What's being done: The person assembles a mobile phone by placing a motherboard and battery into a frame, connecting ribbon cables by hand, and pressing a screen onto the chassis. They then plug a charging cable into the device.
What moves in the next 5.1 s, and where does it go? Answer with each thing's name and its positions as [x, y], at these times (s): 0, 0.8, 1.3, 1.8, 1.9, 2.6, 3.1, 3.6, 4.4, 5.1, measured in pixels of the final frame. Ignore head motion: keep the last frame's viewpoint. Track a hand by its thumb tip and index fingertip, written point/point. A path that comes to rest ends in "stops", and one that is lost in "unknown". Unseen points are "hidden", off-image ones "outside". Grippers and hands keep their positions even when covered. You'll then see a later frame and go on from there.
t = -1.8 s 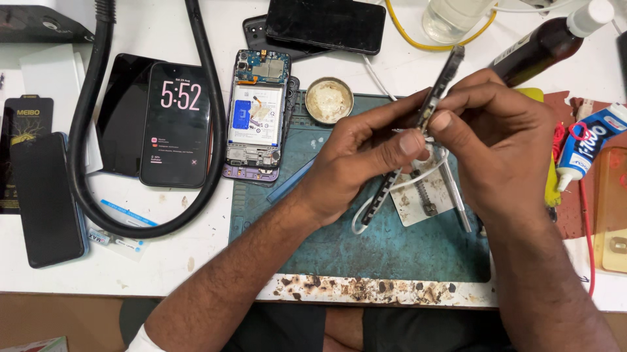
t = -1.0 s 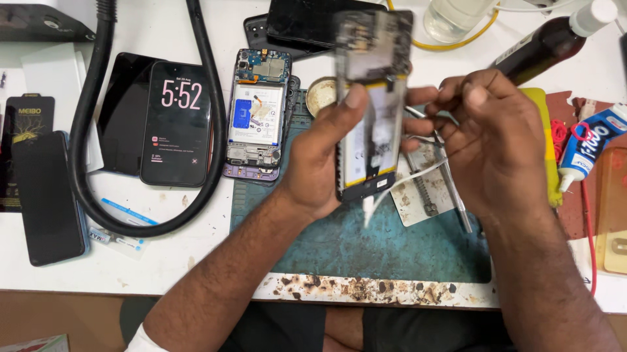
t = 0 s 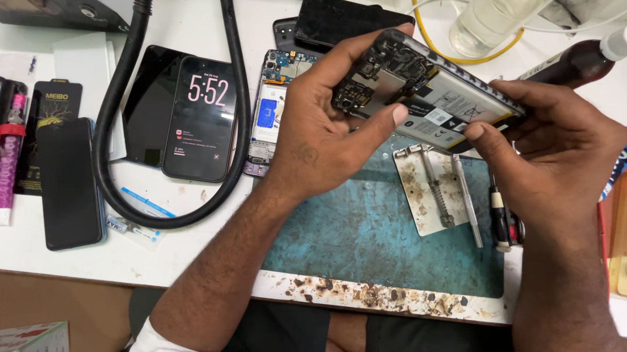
black smartphone with exposed battery: [429, 96] [422, 99] [427, 104] [456, 143] [456, 140] [440, 116] [434, 131] [433, 129] [430, 125] [507, 112]
white charging cable: hidden hidden [433, 149] [502, 88] [502, 88] [505, 90] [506, 91] [507, 93] [518, 89] [395, 80]
left hand: [402, 109]/[399, 41] [382, 104]/[384, 83] [385, 119]/[393, 84] [408, 155]/[424, 125] [403, 152]/[422, 120] [391, 130]/[404, 92] [383, 137]/[403, 107] [385, 140]/[395, 107] [410, 133]/[417, 68] [466, 195]/[427, 83]
right hand: [470, 122]/[497, 84] [464, 128]/[490, 90] [475, 135]/[513, 98] [520, 141]/[560, 128] [517, 141]/[557, 124] [494, 136]/[534, 111] [493, 141]/[528, 124] [487, 139]/[519, 122] [441, 147]/[467, 121] [492, 145]/[505, 72]

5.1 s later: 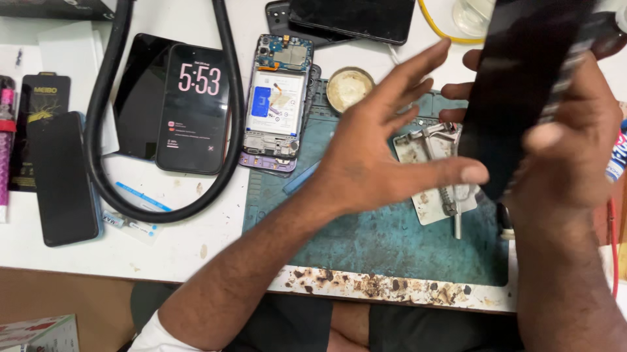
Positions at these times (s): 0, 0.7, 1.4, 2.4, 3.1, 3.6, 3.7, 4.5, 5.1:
black smartphone with exposed battery: [519, 88] [472, 100] [490, 94] [505, 105] [511, 112] [487, 105] [487, 101] [485, 102] [497, 112]
white charging cable: [396, 57] [456, 152] [448, 154] [413, 81] [370, 214] [364, 209] [364, 208] [358, 211] [352, 216]
left hand: [472, 180]/[431, 59] [449, 176]/[461, 85] [439, 175]/[468, 101] [467, 207]/[458, 90] [450, 203]/[468, 104] [427, 188]/[475, 109] [431, 183]/[472, 116] [397, 152]/[463, 143] [410, 190]/[469, 142]
right hand: [502, 125]/[519, 43] [493, 96]/[510, 76] [491, 88]/[519, 80] [485, 88]/[498, 78] [502, 89]/[512, 86] [500, 99]/[525, 93] [512, 102]/[540, 84] [533, 106]/[513, 75] [531, 115]/[510, 100]

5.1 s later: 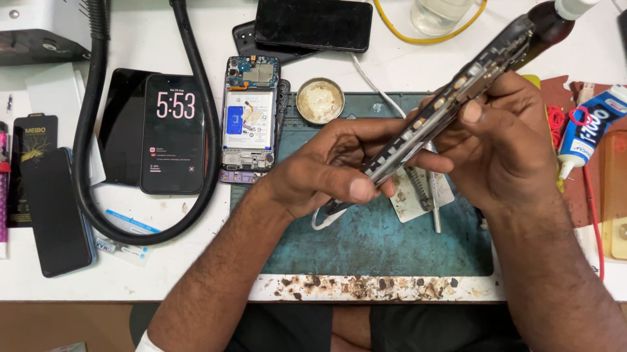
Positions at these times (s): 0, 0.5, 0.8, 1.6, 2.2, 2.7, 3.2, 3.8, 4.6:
black smartphone with exposed battery: [436, 112] [437, 121] [439, 120] [436, 121] [434, 115] [431, 116] [414, 97] [402, 88] [356, 214]
white charging cable: [318, 223] [315, 221] [314, 220] [315, 221] [314, 220] [313, 220] [327, 212] [337, 204] [436, 249]
left hand: [359, 193]/[421, 142] [362, 198]/[420, 140] [366, 196]/[422, 138] [366, 198]/[421, 139] [365, 192]/[420, 137] [366, 190]/[417, 136] [385, 172]/[406, 96] [351, 103]/[363, 69] [315, 83]/[325, 115]
right hand: [469, 112]/[449, 101] [464, 124]/[456, 106] [471, 125]/[453, 97] [460, 116]/[445, 108] [461, 118]/[444, 103] [462, 117]/[440, 107] [445, 94]/[437, 56] [418, 107]/[409, 82] [378, 211]/[350, 190]

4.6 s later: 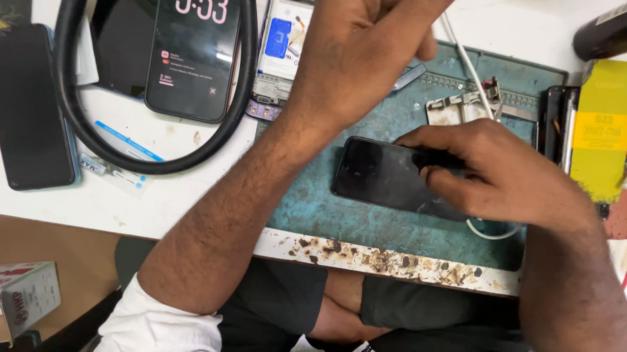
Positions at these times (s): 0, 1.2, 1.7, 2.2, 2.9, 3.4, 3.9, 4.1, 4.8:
black smartphone with exposed battery: [407, 179] [420, 180] stops
white charging cable: [485, 235] [504, 246] stops
small yellow tape piece: hidden hidden hidden hidden hidden hidden [620, 73] [610, 66] [584, 71]
left hand: outside/[430, 42] [487, 60]/[480, 50] [486, 59]/[468, 43] [551, 44]/[506, 36] [546, 66]/[521, 48] [546, 63]/[520, 30] [539, 108]/[610, 57] [549, 99]/outside [504, 97]/[562, 78]
right hand: [435, 182]/[404, 149] [530, 61]/[520, 80] [557, 50]/[569, 61] [567, 91]/[557, 49] [568, 86]/[569, 77] [616, 88]/[613, 83] [608, 96]/outside [600, 93]/[621, 37] [537, 107]/[546, 20]

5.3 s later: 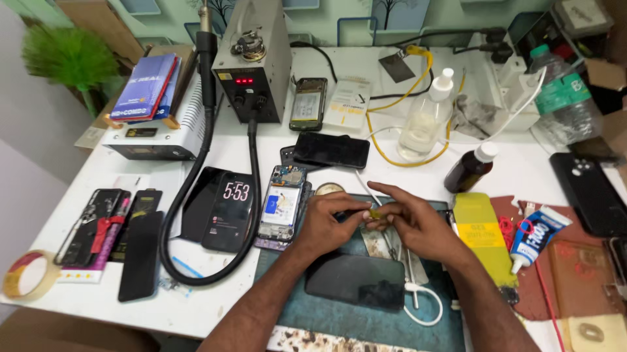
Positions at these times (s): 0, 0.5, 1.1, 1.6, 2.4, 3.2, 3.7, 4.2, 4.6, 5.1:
small yellow tape piece: [376, 213] [365, 211] [366, 213] [365, 213] hidden hidden [392, 208] stops
left hand: [365, 215]/[369, 204] [358, 210]/[358, 201] [360, 215]/[357, 210] [361, 215]/[357, 210] [330, 205]/[352, 194] [347, 206]/[356, 194] [349, 207]/[356, 196] [351, 209]/[358, 198] [337, 195]/[340, 178] [338, 193]/[339, 176]
right hand: [395, 225]/[371, 186] [376, 220]/[366, 191] [373, 216]/[369, 195] [373, 218]/[368, 198] [399, 198]/[399, 192] [379, 213]/[368, 208] [379, 212]/[389, 212] [376, 209]/[379, 199] [337, 274]/[340, 238] [345, 308]/[332, 247]

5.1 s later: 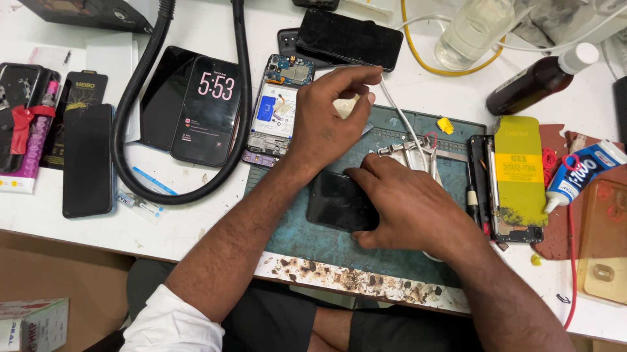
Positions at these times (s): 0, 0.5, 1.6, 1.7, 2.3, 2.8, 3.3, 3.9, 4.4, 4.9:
black smartphone with exposed battery: [355, 205] [360, 164] [345, 174] [345, 175] [347, 173] [413, 130] [406, 131] [383, 97] [399, 91] [355, 68]
white charging cable: [431, 176] [384, 257] [368, 267] [368, 267] [372, 268] [423, 236] [428, 243] [420, 228] [425, 217] [400, 190]
left hand: [370, 97]/[378, 69] [285, 52]/[363, 40] unknown
right hand: [363, 241]/[351, 168] [352, 203]/[357, 113] [332, 219]/[343, 131] [333, 218]/[343, 131] [342, 208]/[345, 125] [457, 124]/[389, 112] [450, 120]/[394, 110] [442, 108]/[370, 110] [385, 141]/[420, 90] [407, 126]/[424, 98]

